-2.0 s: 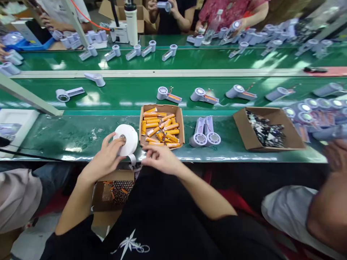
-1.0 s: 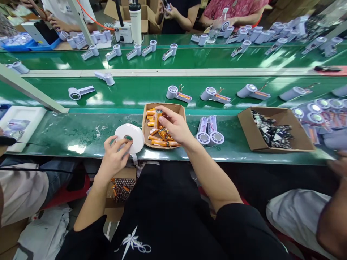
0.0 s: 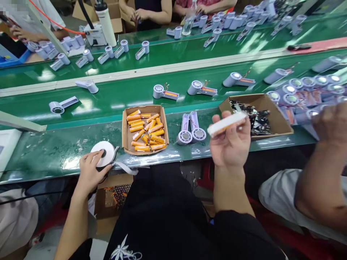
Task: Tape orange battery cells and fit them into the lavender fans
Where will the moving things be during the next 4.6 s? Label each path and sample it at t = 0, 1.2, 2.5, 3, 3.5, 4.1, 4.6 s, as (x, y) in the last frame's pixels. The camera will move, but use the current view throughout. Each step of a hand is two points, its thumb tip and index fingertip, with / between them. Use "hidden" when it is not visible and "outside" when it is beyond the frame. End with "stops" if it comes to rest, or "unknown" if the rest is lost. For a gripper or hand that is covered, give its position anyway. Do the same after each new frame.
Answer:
white tape roll: (102, 154) (109, 151) (109, 151) (109, 151) (103, 152) (89, 153) (112, 155)
lavender fan: (184, 131) (144, 98) (154, 103) (157, 101) (175, 89) stops
orange battery cell: (227, 125) (164, 94) (163, 97) (172, 93) (181, 89) stops
left hand: (113, 164)/(111, 154) (138, 101)/(139, 99) (151, 92)/(150, 92) (154, 90)/(155, 90) (108, 155)/(108, 148) (100, 164)/(99, 157) (116, 165)/(117, 158)
right hand: (226, 125)/(232, 113) (154, 92)/(154, 82) (154, 96)/(153, 90) (155, 101)/(154, 99) (187, 153)/(194, 162) (132, 187)/(133, 183) (154, 135)/(151, 135)

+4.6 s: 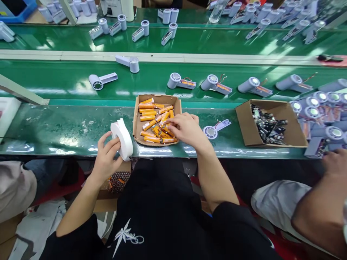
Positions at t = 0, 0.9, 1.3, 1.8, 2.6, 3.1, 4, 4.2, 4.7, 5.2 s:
white tape roll: (121, 140) (135, 140) (141, 142) (159, 146) (115, 135) (124, 132) stops
lavender fan: (215, 130) (215, 130) (215, 130) (215, 130) (215, 130) (195, 111) (168, 85) (169, 86) (173, 87) (177, 80)
orange battery cell: hidden hidden (199, 135) (200, 139) (291, 142) (302, 166) (245, 46) (210, 46) (184, 75) (184, 81)
left hand: (122, 151)/(126, 144) (129, 151)/(138, 144) (132, 151)/(142, 147) (147, 153)/(160, 150) (120, 147)/(119, 135) unknown
right hand: (166, 126)/(162, 126) (173, 144)/(166, 137) (183, 133)/(177, 125) (174, 143)/(173, 135) (255, 145)/(263, 137) (255, 163)/(263, 157) (208, 95)/(216, 82) (195, 75)/(200, 64) (174, 89)/(176, 84) (181, 90)/(178, 88)

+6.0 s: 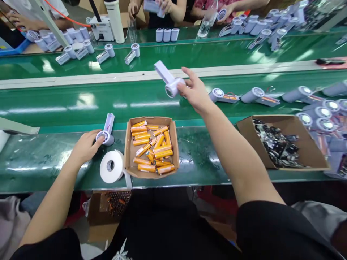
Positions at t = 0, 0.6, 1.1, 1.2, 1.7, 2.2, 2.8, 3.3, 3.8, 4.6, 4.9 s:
white tape roll: (112, 166) (110, 170) (104, 192) (98, 189) (99, 182) (116, 183) (139, 188) (147, 193) (92, 186) (101, 169) (101, 169)
lavender fan: (183, 108) (211, 120) stops
lavender fan: (106, 132) (106, 134) (106, 134) (106, 134) (106, 134) (106, 134) (106, 134) (106, 134) (106, 134) (144, 108) (148, 108)
lavender fan: (170, 81) (196, 145) (205, 151) stops
orange battery cell: (191, 113) (217, 128) stops
orange battery cell: hidden hidden hidden hidden hidden (169, 146) (156, 184) (177, 174) (218, 171) (211, 133) (169, 102)
left hand: (105, 137)/(106, 136) (111, 184)/(113, 172) (103, 198)/(103, 193) (102, 195)/(103, 191) (108, 187)/(105, 181) (120, 188)/(122, 181) (132, 190)/(143, 188) (151, 203)/(157, 194) (97, 174)/(99, 160) (138, 109)/(144, 108) (143, 109)/(146, 109)
right hand: (175, 87)/(175, 75) (204, 153)/(200, 145) (129, 220)/(127, 201) (120, 230)/(125, 234) (163, 151)/(161, 148) (168, 147)/(170, 132) (158, 190)/(166, 177) (169, 173)/(173, 159) (214, 175)/(229, 159) (204, 139)/(219, 121) (164, 107)/(166, 92)

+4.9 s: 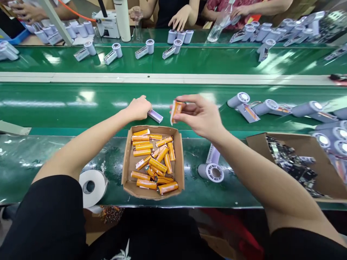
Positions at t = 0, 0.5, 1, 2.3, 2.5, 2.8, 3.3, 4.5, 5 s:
white tape roll: (92, 188) (92, 188) hidden (91, 197) (109, 200) (118, 204) (131, 208) (92, 198) (92, 198)
lavender fan: (151, 113) (155, 111) (158, 110) (173, 104) stops
lavender fan: (212, 166) (212, 166) (212, 166) (212, 166) (212, 166) (212, 166) (212, 166) (220, 160) (149, 110)
orange battery cell: (177, 111) (163, 109) hidden (179, 109) stops
left hand: (145, 114)/(148, 114) (154, 105)/(153, 103) (159, 104)/(160, 103) (93, 204)/(97, 199) (108, 203)/(113, 200) (113, 205)/(122, 202) (120, 209)/(140, 206) (212, 173)/(214, 164) (142, 112)/(146, 111)
right hand: (171, 118)/(174, 100) (158, 113)/(157, 106) (157, 117)/(159, 113) (144, 184)/(140, 176) (154, 164)/(152, 155) (165, 181)/(157, 150) (152, 210)/(146, 187) (293, 238)/(301, 220) (245, 154)/(249, 138)

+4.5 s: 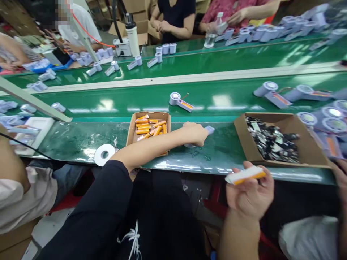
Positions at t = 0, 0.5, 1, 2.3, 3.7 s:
white tape roll: (105, 155) (105, 155) (105, 155) (105, 155) (121, 152)
lavender fan: (203, 134) (150, 102) (156, 104) (158, 102) (158, 102)
orange battery cell: (247, 176) (198, 107) (157, 97) (163, 105) (163, 105)
left hand: (197, 145)/(201, 140) (146, 104)/(149, 103) (156, 100)/(156, 100) unknown
right hand: (244, 174)/(255, 166) (200, 113)/(208, 105) (158, 104)/(158, 100) (178, 142)/(178, 144) (148, 147)/(151, 145)

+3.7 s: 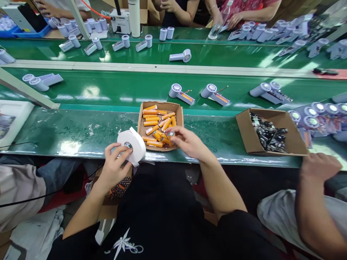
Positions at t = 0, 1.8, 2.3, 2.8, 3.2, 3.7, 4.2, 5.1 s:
white tape roll: (131, 146) (107, 135) (107, 135) (107, 135) (107, 135) (107, 135) (107, 135) (111, 137)
lavender fan: (45, 82) (57, 84) (84, 83) (117, 89) (146, 94) (148, 94) (152, 94) (165, 93)
orange battery cell: (170, 136) hidden hidden (201, 124) (168, 86) (161, 79) (156, 92) (171, 94)
left hand: (128, 158)/(135, 149) (72, 90)/(65, 86) (86, 91)/(89, 85) unknown

